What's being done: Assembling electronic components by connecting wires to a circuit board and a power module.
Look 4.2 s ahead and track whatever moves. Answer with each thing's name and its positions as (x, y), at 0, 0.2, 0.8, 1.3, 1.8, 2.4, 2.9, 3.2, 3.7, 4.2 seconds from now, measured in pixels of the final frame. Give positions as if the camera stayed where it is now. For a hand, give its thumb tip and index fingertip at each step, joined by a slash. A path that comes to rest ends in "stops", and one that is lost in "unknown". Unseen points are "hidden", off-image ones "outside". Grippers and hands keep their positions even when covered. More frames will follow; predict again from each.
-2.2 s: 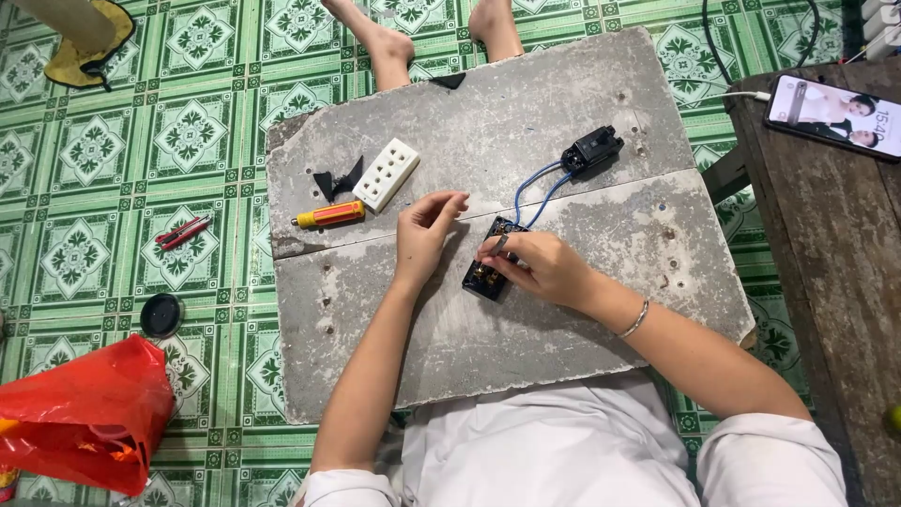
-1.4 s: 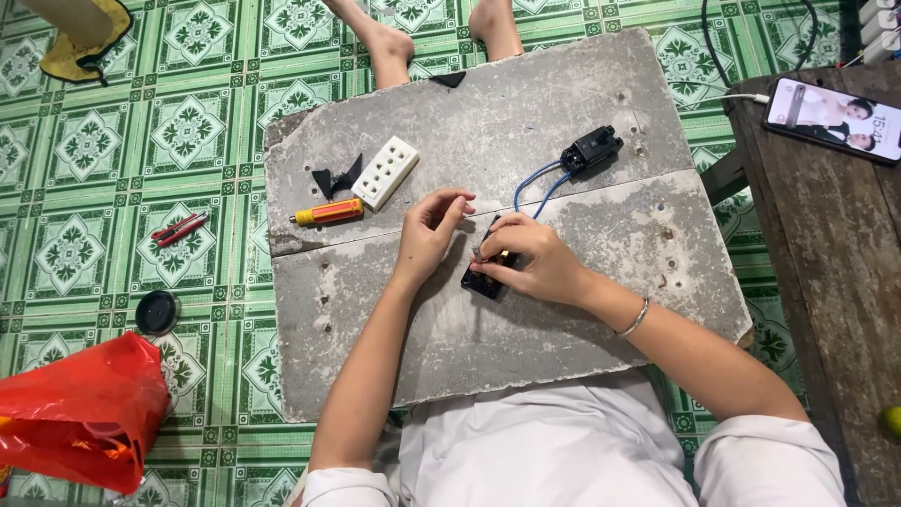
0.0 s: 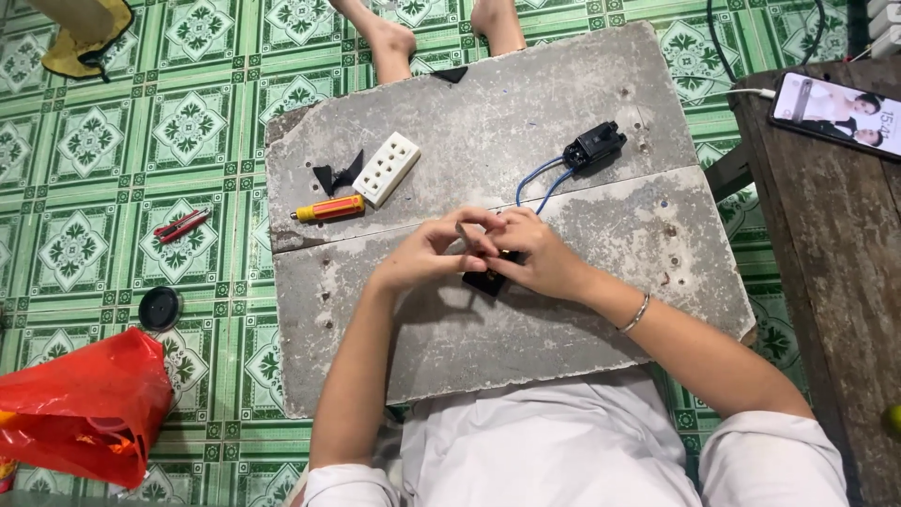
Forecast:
thin metal screwdriver shaft: (466, 235) (470, 234) (493, 241) (495, 238) (495, 235) (495, 230) (510, 211) (538, 183) (530, 202) (519, 217)
left hand: (486, 271)/(494, 255) (480, 262)/(494, 256) (494, 266)/(497, 256) (494, 266)/(494, 244) (488, 262)/(489, 252) (492, 264)/(494, 244) (487, 274)/(493, 225) (508, 279)/(500, 221) (505, 268)/(502, 220) (504, 270)/(502, 221)
right hand: (481, 262)/(483, 258) (486, 259)/(478, 254) (496, 248)/(470, 223) (489, 257)/(494, 247) (491, 249)/(470, 246) (487, 252)/(471, 240) (501, 234)/(492, 226) (515, 211)/(518, 201) (513, 219)/(513, 212) (510, 228)/(513, 224)

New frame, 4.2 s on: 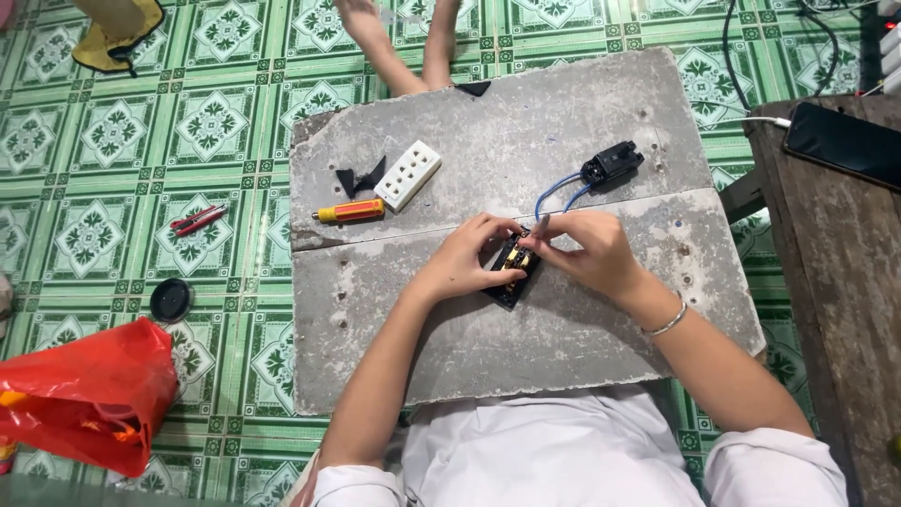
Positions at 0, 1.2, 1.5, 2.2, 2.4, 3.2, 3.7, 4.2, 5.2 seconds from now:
left hand: (522, 280)/(522, 231) (522, 280)/(521, 232) (524, 281)/(522, 233) (523, 279)/(521, 231) (528, 278)/(525, 227) (526, 230)/(540, 219) (547, 241)/(557, 230) (541, 247)/(546, 240) (550, 234)/(557, 218)
right hand: (531, 238)/(534, 235) (528, 248)/(531, 244) (527, 243)/(530, 238) (524, 251)/(532, 251) (524, 250)/(529, 248) (520, 253)/(529, 247) (522, 255)/(535, 235) (527, 258)/(548, 251) (527, 248)/(543, 240)

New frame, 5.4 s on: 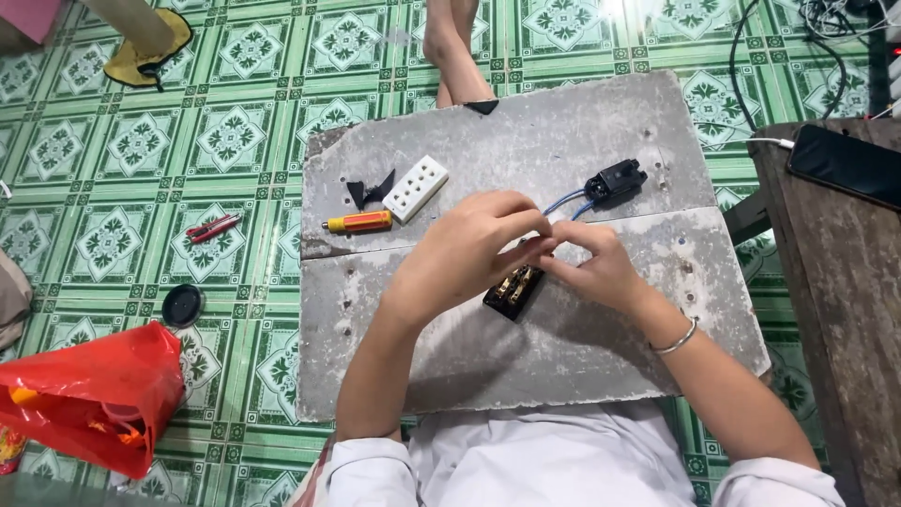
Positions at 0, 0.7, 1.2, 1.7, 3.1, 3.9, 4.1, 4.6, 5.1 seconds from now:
left hand: (544, 244)/(542, 238) (538, 244)/(529, 247) (547, 241)/(535, 241) (536, 253)/(530, 246) (541, 255)/(540, 245) (538, 249)/(537, 242) (548, 255)/(546, 246) (544, 256)/(575, 245) (552, 257)/(571, 238)

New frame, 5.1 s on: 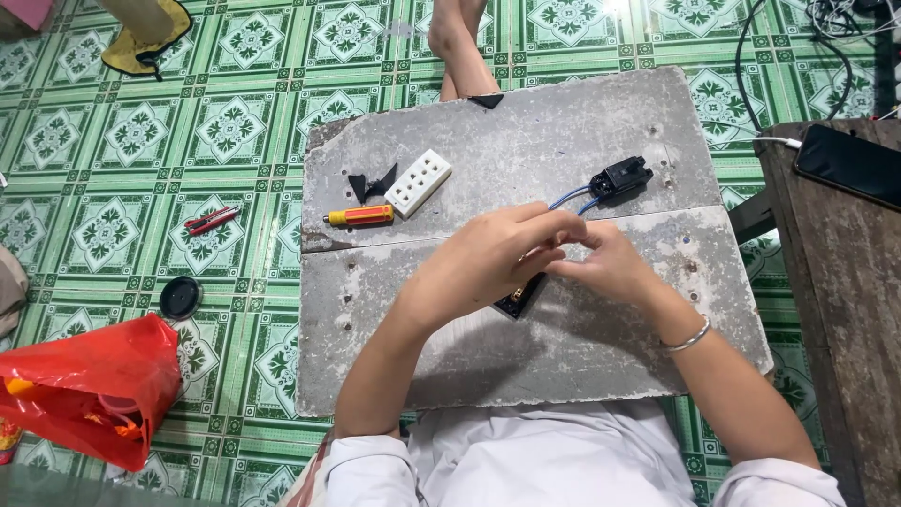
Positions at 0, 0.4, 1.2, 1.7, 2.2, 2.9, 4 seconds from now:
left hand: (560, 255)/(580, 235) (560, 259)/(563, 254) (555, 247)/(566, 250) (553, 239)/(558, 243) (552, 240)/(565, 236) (551, 246)/(566, 240) (563, 233)/(564, 227)
right hand: (541, 271)/(545, 259) (549, 267)/(547, 261) (546, 245)/(540, 239) (545, 243)/(540, 234) (542, 246)/(537, 231) (538, 245)/(536, 239) (531, 240)/(541, 222)

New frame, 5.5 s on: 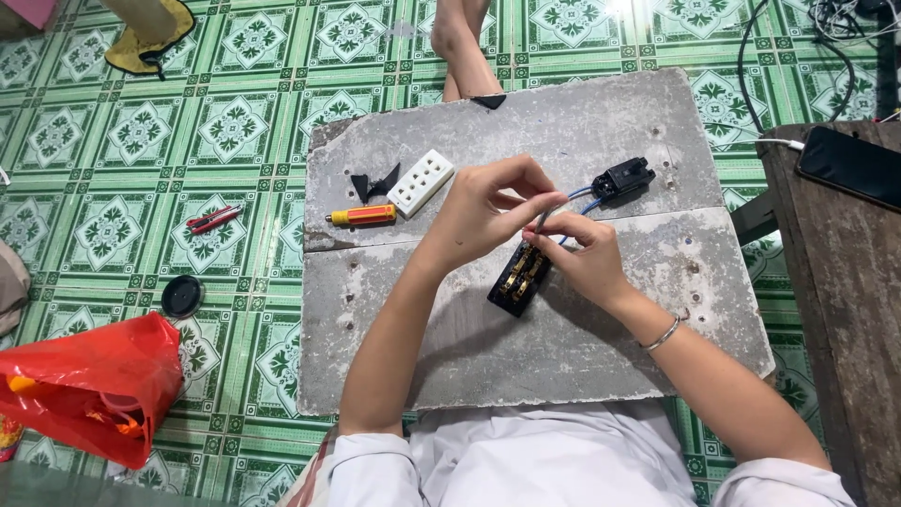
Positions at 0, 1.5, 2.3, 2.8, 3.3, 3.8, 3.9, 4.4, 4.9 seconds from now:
thin metal screwdriver shaft: hidden hidden hidden hidden hidden (553, 221) (547, 208) (576, 187) (571, 210)
left hand: (563, 200)/(558, 191) (541, 205)/(550, 212) (551, 223)/(561, 220) (554, 218)/(563, 216) (547, 207)/(558, 201) (541, 214)/(552, 207) (550, 241)/(553, 185) (541, 304)/(524, 242) (513, 299)/(528, 245)
right hand: (528, 237)/(529, 232) (532, 239)/(526, 241) (540, 251)/(549, 258) (543, 240)/(551, 244) (536, 236)/(540, 243) (527, 235)/(529, 238) (528, 233)/(528, 229) (538, 220)/(537, 206) (545, 232)/(548, 204)

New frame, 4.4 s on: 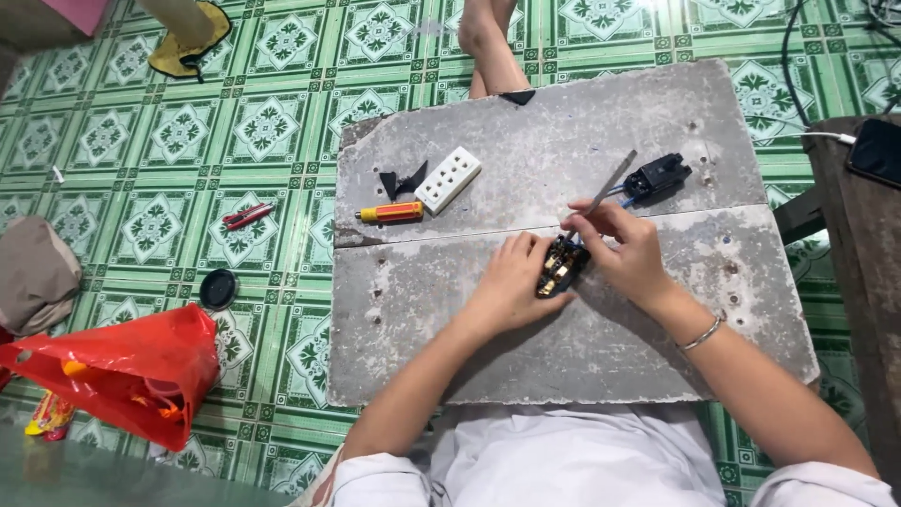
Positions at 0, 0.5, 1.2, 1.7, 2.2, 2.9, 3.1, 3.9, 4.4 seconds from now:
thin metal screwdriver shaft: (608, 186) (603, 210) (600, 217) (580, 228) (575, 230) (594, 217) (587, 219) (581, 221) (578, 227)
open black socket base with brass contacts and wired plug: (562, 266) (544, 267) (544, 267) (544, 266) (545, 267) (545, 268) (544, 268) (543, 268) (562, 278)
left hand: (570, 304)/(552, 242) (541, 299)/(557, 245) (540, 297)/(555, 245) (541, 299)/(553, 247) (542, 301)/(553, 246) (542, 302)/(552, 246) (542, 302)/(552, 246) (540, 305)/(552, 244) (591, 215)/(603, 209)
right hand: (568, 219)/(567, 205) (575, 231)/(578, 203) (572, 234)/(577, 209) (564, 238)/(558, 219) (562, 241)/(554, 220) (568, 234)/(567, 211) (566, 235)/(562, 212) (564, 236)/(566, 232) (559, 239)/(558, 237)

